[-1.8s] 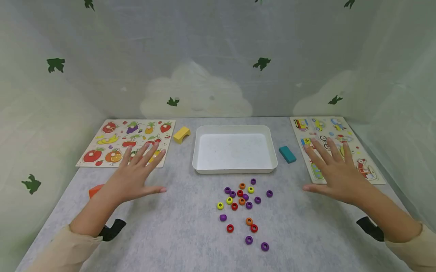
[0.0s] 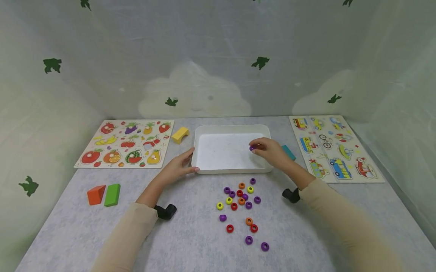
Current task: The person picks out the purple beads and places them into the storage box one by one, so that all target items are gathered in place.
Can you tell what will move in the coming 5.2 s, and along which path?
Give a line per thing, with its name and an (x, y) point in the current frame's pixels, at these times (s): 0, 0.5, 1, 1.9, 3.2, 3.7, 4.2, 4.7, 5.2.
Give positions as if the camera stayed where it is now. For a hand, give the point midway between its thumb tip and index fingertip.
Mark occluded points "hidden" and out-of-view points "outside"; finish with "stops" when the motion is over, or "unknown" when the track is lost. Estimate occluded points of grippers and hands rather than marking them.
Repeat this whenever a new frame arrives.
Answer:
purple bead: (252, 181) (252, 181) (252, 181) (251, 168) (249, 160) stops
purple bead: (258, 199) (258, 199) (258, 199) (258, 199) (258, 199) (257, 200) (247, 154) (244, 157) (244, 158)
right hand: (245, 148) (240, 152) (243, 169) (245, 168) (248, 185) (249, 200) (241, 155) (236, 158) (238, 170)

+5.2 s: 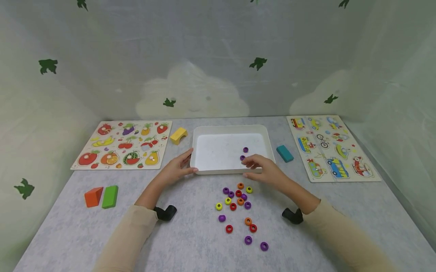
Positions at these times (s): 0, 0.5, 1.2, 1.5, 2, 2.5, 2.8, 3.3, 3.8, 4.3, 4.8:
purple bead: (247, 206) (247, 205) (250, 156) (247, 152) (248, 153) stops
purple bead: (244, 197) (244, 197) (244, 197) (244, 197) (244, 197) (244, 197) (244, 196) (243, 173) (242, 151) (247, 152) (247, 152)
right hand: (236, 170) (240, 206) (243, 156) (241, 152) (240, 152) (238, 187) (235, 195) (236, 173) (235, 151) (232, 151) (220, 183)

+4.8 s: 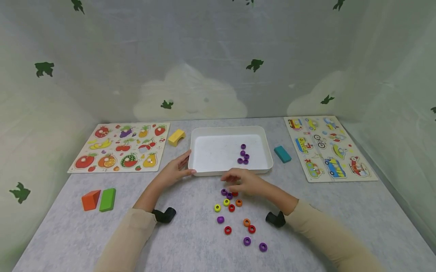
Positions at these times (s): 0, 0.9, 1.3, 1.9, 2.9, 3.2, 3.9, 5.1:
purple bead: (223, 192) (223, 179) (235, 153) stops
purple bead: (229, 196) (229, 196) (229, 196) (229, 196) (230, 194) (230, 171) (239, 156) (240, 157)
right hand: (218, 184) (217, 180) (228, 154) (226, 155) (221, 195) (223, 172) (231, 155) (250, 232)

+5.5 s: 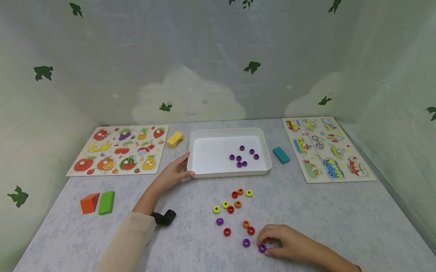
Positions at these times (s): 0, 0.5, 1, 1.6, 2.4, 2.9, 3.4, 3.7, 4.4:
purple bead: (262, 248) (258, 201) (246, 153) (245, 157) stops
purple bead: (247, 243) (247, 243) (247, 243) (247, 243) (247, 243) (246, 244) (247, 196) (245, 160) (243, 161)
right hand: (253, 249) (250, 200) (239, 153) (238, 154) (241, 232) (238, 246) (240, 197) (239, 162) (233, 159)

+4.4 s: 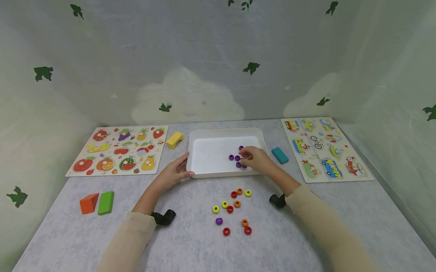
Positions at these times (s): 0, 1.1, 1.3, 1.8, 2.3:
purple bead: (219, 221) (219, 221) (218, 211) (239, 152) (237, 151)
right hand: (233, 159) (209, 223) (211, 212) (232, 153) (230, 152)

